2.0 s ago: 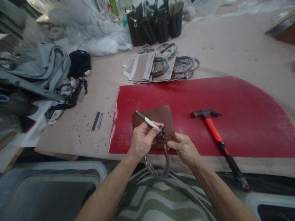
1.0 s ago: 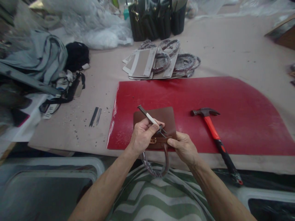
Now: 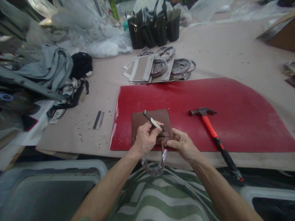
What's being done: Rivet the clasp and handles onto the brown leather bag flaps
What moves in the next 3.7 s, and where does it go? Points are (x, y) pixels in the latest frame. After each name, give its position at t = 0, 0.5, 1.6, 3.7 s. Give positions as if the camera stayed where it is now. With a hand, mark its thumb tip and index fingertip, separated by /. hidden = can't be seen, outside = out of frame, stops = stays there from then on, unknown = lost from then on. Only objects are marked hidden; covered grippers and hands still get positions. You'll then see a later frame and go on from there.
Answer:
claw hammer with red and black handle: (215, 136) (215, 136) (215, 136) outside
two-pronged metal punch: (153, 122) (154, 121) (156, 124) (168, 129)
left hand: (160, 128)/(163, 125) (160, 127)/(163, 125) (160, 130)/(163, 127) (166, 134)/(170, 132)
right hand: (166, 143)/(163, 132) (166, 142)/(170, 119) (166, 143)/(169, 123) (246, 147)/(244, 156)

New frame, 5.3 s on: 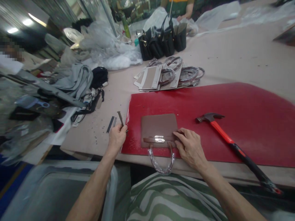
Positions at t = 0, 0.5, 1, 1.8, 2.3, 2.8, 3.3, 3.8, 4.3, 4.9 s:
two-pronged metal punch: hidden (131, 125) (121, 121) (119, 127) stops
black punch rod: (110, 124) (110, 124) (110, 124) (110, 124) (110, 124) (110, 124) (110, 122) (107, 120) (140, 126) (143, 126)
right hand: (177, 139)/(173, 134) (173, 139)/(170, 136) (175, 140)/(168, 136) (175, 140)/(168, 140) (176, 141)/(170, 146) (174, 139)/(167, 130) (175, 137)/(168, 131) stops

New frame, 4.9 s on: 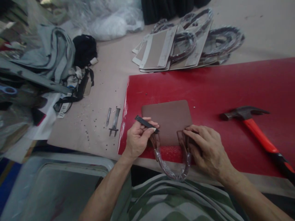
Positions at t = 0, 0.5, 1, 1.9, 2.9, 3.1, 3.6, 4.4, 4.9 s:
claw hammer with red and black handle: (270, 148) (270, 148) (270, 148) (270, 148) (282, 178) outside hidden (257, 153) (252, 147)
black punch rod: (147, 124) (154, 128) (156, 130) (160, 133) (164, 134) (165, 134) (165, 133) (164, 138) (167, 139)
left hand: (154, 127)/(151, 120) (159, 132)/(160, 128) (162, 133)/(162, 130) (164, 134)/(166, 132) (166, 135)/(168, 135) (166, 136)/(168, 135) (167, 135)/(169, 135) (167, 136)/(169, 135) (167, 139)/(170, 137)
right hand: (191, 141)/(184, 133) (191, 142)/(183, 133) (191, 142)/(184, 133) (213, 144)/(212, 131) (266, 170)/(267, 162) (285, 152)/(280, 165) unknown

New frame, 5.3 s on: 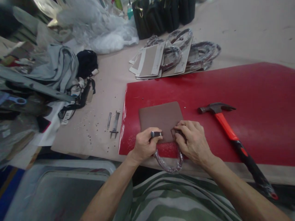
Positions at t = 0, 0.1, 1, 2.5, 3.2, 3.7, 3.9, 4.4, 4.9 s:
claw hammer with red and black handle: (233, 138) (233, 138) (233, 138) (232, 141) (244, 168) outside (247, 156) (232, 133) (232, 133)
black punch rod: (156, 134) (155, 133) (157, 131) (163, 133) (163, 134) (164, 130) (164, 133) (164, 133) (117, 118)
left hand: (160, 134)/(162, 134) (159, 133)/(161, 133) (162, 132)/(164, 131) (164, 133)/(167, 132) (165, 133)/(168, 132) (166, 133)/(168, 131) (165, 133)/(167, 132) (167, 133)/(168, 131) (123, 118)/(123, 117)
right hand: (176, 132)/(174, 130) (176, 132)/(174, 130) (177, 132)/(174, 130) (231, 140)/(234, 141) (237, 176)/(250, 179) (285, 173)/(287, 184) (230, 159)/(245, 168) (195, 134)/(195, 122) (175, 141)/(172, 126)

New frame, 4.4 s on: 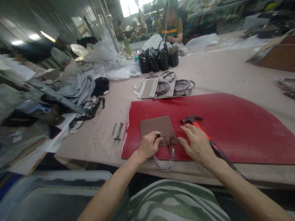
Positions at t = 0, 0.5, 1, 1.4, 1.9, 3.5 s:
claw hammer with red and black handle: (210, 141) (210, 141) (210, 141) (210, 141) (210, 141) (206, 145)
black punch rod: (158, 135) (123, 125) (110, 130) hidden hidden (108, 134)
thin silver punch: (114, 130) (114, 130) (114, 130) (115, 126) (124, 126) (157, 135)
left hand: (161, 137)/(162, 136) (128, 125)/(127, 126) (109, 133)/(110, 133) (116, 129)/(114, 130) (126, 123)/(124, 124) (158, 137)/(160, 138)
right hand: (180, 137)/(180, 129) (167, 145)/(165, 133) (166, 142)/(165, 133) (166, 142)/(165, 133) (167, 143)/(165, 133) (198, 139)/(201, 142)

